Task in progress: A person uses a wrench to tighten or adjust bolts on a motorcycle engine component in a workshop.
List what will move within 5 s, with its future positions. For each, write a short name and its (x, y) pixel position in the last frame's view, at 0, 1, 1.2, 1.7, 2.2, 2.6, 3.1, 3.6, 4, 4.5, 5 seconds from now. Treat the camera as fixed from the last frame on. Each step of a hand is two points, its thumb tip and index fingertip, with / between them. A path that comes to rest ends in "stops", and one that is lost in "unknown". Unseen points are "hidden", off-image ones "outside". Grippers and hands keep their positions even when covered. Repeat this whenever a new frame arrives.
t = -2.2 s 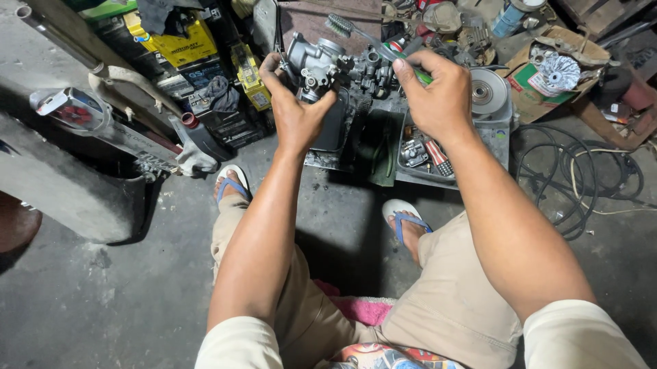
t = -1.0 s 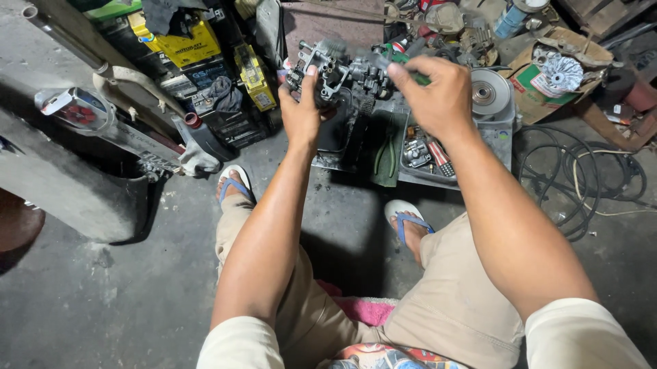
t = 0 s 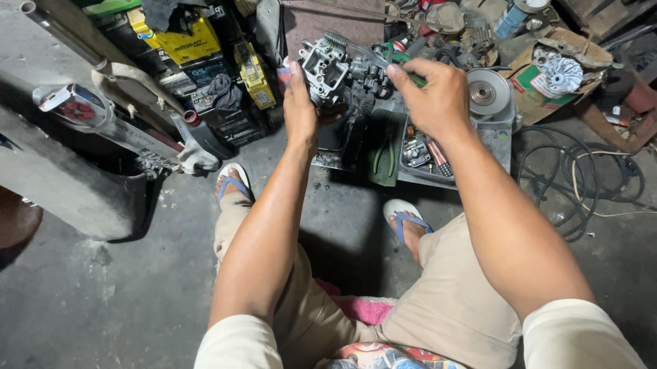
metal carburetor body: (323, 72) (318, 65) (317, 65) (318, 69) (317, 69) (318, 83) (320, 87) (326, 78) (323, 83) (325, 81) (320, 82)
toothbrush with green and clear handle: (375, 57) (373, 54) (372, 55) (375, 67) (380, 69) (393, 83) (394, 67) (391, 83) (389, 81) (395, 74) (400, 69)
left hand: (294, 67)/(308, 74) (319, 71)/(296, 85) (312, 69)/(304, 85) (300, 67)/(318, 87) (304, 70)/(313, 77) (335, 83)/(314, 93) (314, 71)/(316, 96) (312, 69)/(312, 84) (324, 73)/(309, 89) (310, 70)/(319, 95) (316, 74)/(311, 96)
right hand: (389, 69)/(396, 68) (388, 70)/(396, 72) (389, 70)/(395, 77) (392, 67)/(409, 95) (397, 70)/(411, 68) (399, 85)/(420, 60) (404, 69)/(431, 60) (404, 80)/(437, 79) (396, 80)/(427, 67) (411, 73)/(444, 83) (401, 68)/(433, 69)

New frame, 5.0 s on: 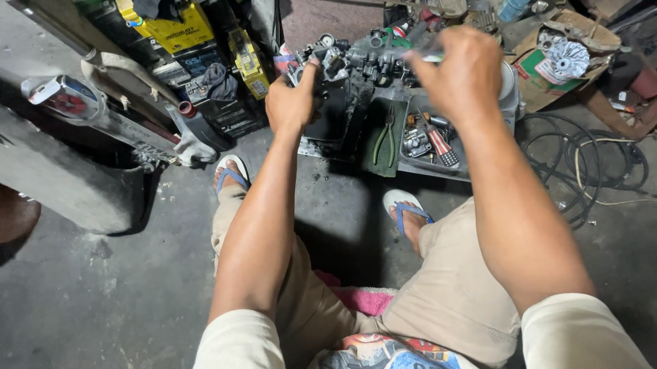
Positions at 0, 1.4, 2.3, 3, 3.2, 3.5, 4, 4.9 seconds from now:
metal carburetor body: (317, 70) (325, 71) (322, 73) (332, 77) (333, 77) (332, 74) (328, 76) (321, 69)
toothbrush with green and clear handle: (400, 55) (389, 52) (386, 57) (393, 73) (410, 46) (395, 64) (381, 61) (386, 53)
left hand: (313, 61)/(309, 85) (304, 55)/(315, 85) (301, 55)/(313, 84) (315, 61)/(318, 101) (314, 60)/(318, 93) (315, 58)/(323, 91) (310, 60)/(310, 93) (301, 55)/(312, 86)
right hand: (402, 54)/(435, 55) (404, 51)/(424, 69) (398, 54)/(424, 67) (405, 71)/(454, 88) (425, 45)/(455, 80) (408, 62)/(431, 65) (391, 61)/(418, 66) (401, 53)/(413, 63)

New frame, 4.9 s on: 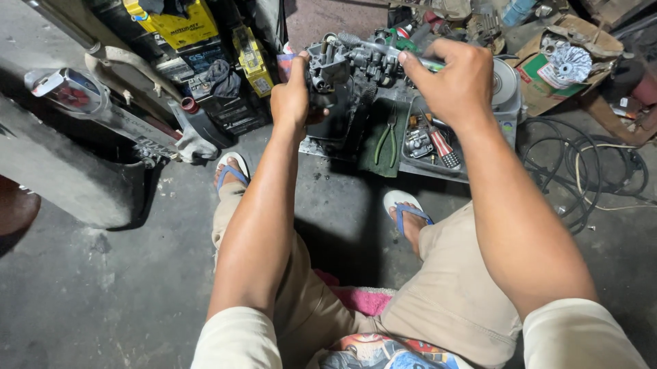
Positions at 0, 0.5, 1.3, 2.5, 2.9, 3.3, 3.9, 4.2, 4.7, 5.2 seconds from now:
metal carburetor body: (325, 68) (329, 66) (319, 55) (317, 46) stops
toothbrush with green and clear handle: (390, 52) (399, 45) (396, 45) (372, 61) stops
left hand: (305, 52)/(315, 85) (309, 53)/(318, 84) (308, 51)/(308, 75) (300, 48)/(298, 58) (304, 49)/(285, 57) stops
right hand: (405, 53)/(417, 64) (405, 50)/(424, 60) (412, 49)/(428, 67) (387, 66)/(400, 73) (385, 67)/(398, 74) (382, 67)/(397, 77) (384, 65)/(396, 83) (384, 69)/(397, 85) (385, 65)/(406, 90) (385, 65)/(407, 89)

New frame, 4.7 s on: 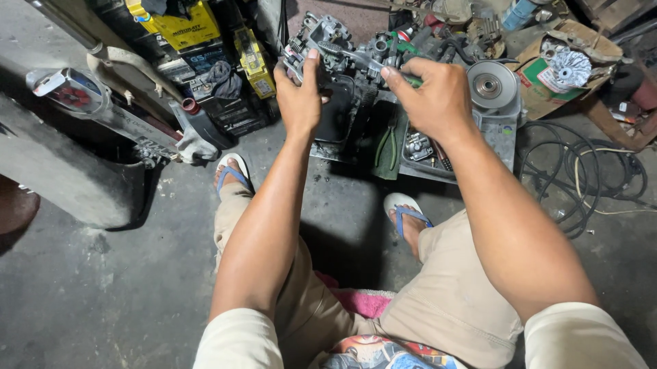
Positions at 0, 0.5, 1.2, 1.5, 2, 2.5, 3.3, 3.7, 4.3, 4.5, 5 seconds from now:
metal carburetor body: (316, 48) (315, 49) (318, 49) (317, 47) (317, 46) (319, 48) (325, 65) (317, 55) (334, 51) (332, 48) (327, 54)
toothbrush with green and clear handle: (371, 64) (372, 64) (368, 63) (370, 65) (369, 65) (394, 39) (403, 54) (404, 50) (395, 42) (396, 31) (410, 25)
left hand: (311, 53)/(291, 55) (309, 54)/(288, 59) (316, 54)/(298, 59) (305, 51)/(285, 59) (305, 51)/(283, 58) (313, 54)/(292, 56) (342, 70)/(296, 49) (328, 62)/(293, 49) (330, 53)/(324, 65) (324, 50)/(313, 68) (328, 67)/(299, 65)
right hand: (386, 69)/(407, 94) (387, 70)/(408, 93) (382, 71)/(402, 94) (385, 72)/(399, 89) (384, 71)/(402, 89) (410, 52)/(417, 58) (419, 52)/(433, 46) (420, 51)/(432, 65) (414, 51)/(418, 64) (418, 44)/(425, 64) (431, 36)/(434, 48)

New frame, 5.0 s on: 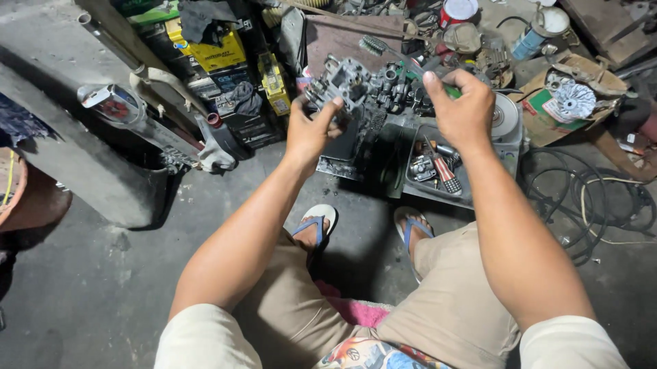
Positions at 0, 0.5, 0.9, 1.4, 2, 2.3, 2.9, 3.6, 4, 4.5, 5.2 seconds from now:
metal carburetor body: (338, 87) (337, 96) (332, 101) (327, 94) (329, 97) (328, 98) (331, 100) (322, 97) (320, 99) (318, 96) (314, 96)
toothbrush with green and clear handle: (411, 66) (395, 79) (391, 76) (401, 76) (390, 84) (387, 84) (389, 91) (394, 84) (391, 87) (395, 82) (388, 85)
left hand: (337, 100)/(313, 94) (346, 112)/(312, 96) (344, 116)/(307, 95) (328, 105)/(303, 97) (331, 110)/(310, 96) (331, 111)/(303, 94) (341, 125)/(308, 86) (330, 113)/(297, 92) (327, 113)/(296, 95) (326, 111)/(293, 92) (324, 108)/(291, 91)
right hand: (428, 76)/(432, 85) (409, 83)/(423, 86) (409, 85)/(423, 89) (419, 84)/(427, 89) (404, 90)/(419, 96) (403, 88)/(418, 88) (405, 95)/(423, 100) (412, 88)/(428, 96) (407, 92)/(424, 96) (411, 88)/(424, 94) (403, 89)/(415, 105)

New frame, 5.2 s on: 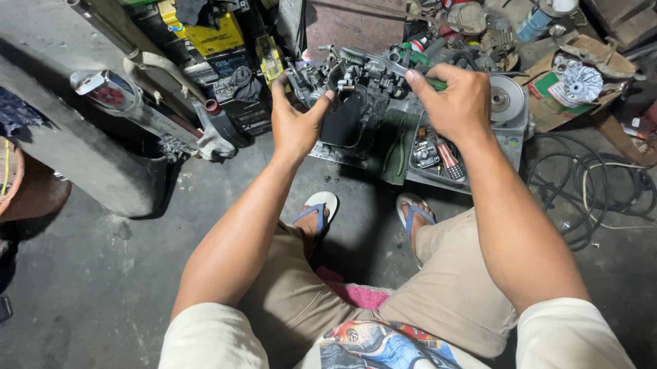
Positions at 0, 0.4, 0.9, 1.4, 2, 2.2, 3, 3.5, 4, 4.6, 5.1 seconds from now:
toothbrush with green and clear handle: (394, 68) (376, 78) (390, 62) (382, 75) stops
right hand: (411, 72)/(422, 89) (388, 92)/(398, 99) (410, 76)/(409, 89) (399, 84)/(402, 94) (396, 89)/(398, 84) (396, 89)/(399, 85) (395, 90)/(398, 86) (400, 92)/(400, 91) (401, 91)/(398, 88) (401, 89)/(402, 81) (398, 91)/(400, 78)

